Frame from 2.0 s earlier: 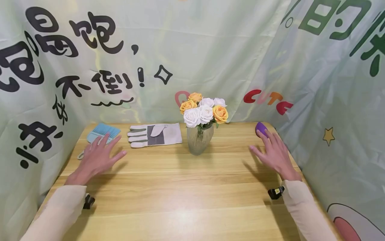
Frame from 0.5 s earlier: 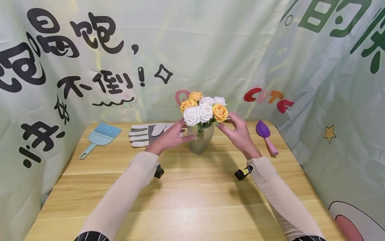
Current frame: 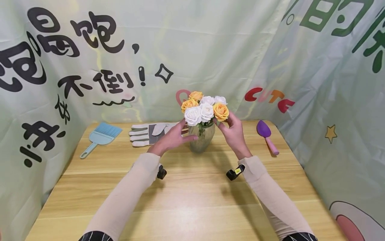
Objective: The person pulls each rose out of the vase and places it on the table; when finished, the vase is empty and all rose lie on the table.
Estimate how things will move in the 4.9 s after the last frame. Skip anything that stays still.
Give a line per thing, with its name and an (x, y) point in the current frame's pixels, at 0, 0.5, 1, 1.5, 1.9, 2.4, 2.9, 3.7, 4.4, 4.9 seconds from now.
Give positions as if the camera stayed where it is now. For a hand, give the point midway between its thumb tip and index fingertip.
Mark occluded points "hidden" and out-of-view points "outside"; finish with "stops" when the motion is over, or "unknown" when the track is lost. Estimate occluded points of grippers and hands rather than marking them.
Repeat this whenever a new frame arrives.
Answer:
orange rose: (221, 112) (227, 102) (238, 96) (267, 73) (323, 61) (328, 85) (271, 126) (256, 144) stops
right hand: (220, 114) (227, 105) (237, 101) (258, 86) (302, 75) (318, 102) (277, 142) (263, 157) (267, 154) (262, 158)

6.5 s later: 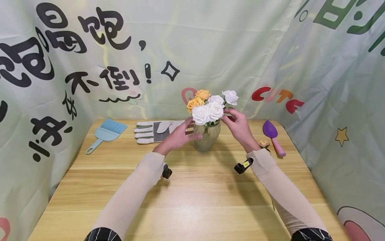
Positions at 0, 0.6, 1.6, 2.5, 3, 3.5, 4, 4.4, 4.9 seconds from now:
white rose: (230, 98) (262, 76) (260, 127) (247, 143) stops
white rose: (215, 111) (215, 111) (215, 111) (215, 111) (215, 111) (216, 110) (218, 111) (244, 91) (315, 77)
right hand: (224, 114) (247, 91) (262, 140) (253, 154) (257, 119) (218, 120) (218, 117) (236, 102) (293, 86)

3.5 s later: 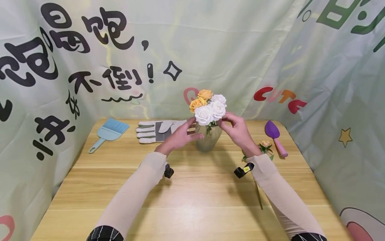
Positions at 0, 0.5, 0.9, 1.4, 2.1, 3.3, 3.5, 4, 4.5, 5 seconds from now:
white rose: (218, 110) (220, 111) (246, 91) (318, 77) (234, 138) (229, 144) (229, 144) hidden hidden hidden
left hand: (206, 126) (206, 126) (205, 126) (206, 127) (206, 127) (206, 127) (206, 127) (206, 127) (202, 118) (205, 117)
right hand: (220, 120) (221, 117) (238, 103) (295, 86) (238, 148) (239, 130) (231, 124) (220, 124) stops

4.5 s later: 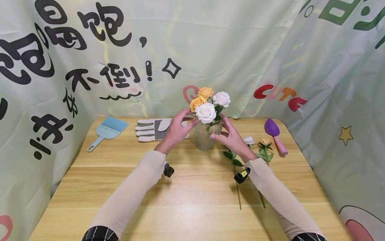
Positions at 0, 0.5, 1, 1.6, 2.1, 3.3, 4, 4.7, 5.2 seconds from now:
orange rose: (198, 103) (203, 100) (204, 98) (185, 74) (117, 40) (100, 146) (99, 153) stops
left hand: (202, 117) (205, 115) (205, 112) (195, 90) (142, 57) (107, 161) (106, 168) (104, 166) (98, 150)

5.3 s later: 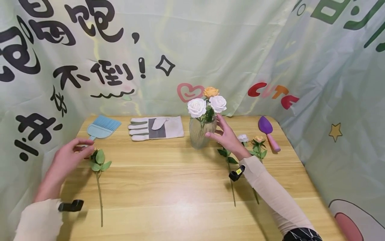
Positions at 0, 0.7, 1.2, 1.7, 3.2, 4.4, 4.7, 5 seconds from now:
white rose: (197, 108) (197, 108) (197, 108) (203, 108) (107, 112) (116, 146) stops
left hand: (97, 145) (175, 119) (201, 121) (206, 120) (119, 127) (122, 159) (117, 157) (114, 146)

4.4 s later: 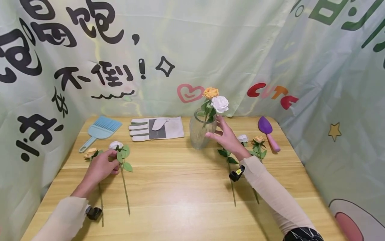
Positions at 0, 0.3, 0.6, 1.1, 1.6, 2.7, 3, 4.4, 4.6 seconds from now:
orange rose: (211, 92) (211, 92) (211, 92) (211, 92) (211, 92) (214, 94) (217, 96) (135, 65) (129, 88)
left hand: (122, 160) (117, 158) (115, 146) (154, 124) (195, 111) (213, 109) (212, 113) (151, 84) (143, 104)

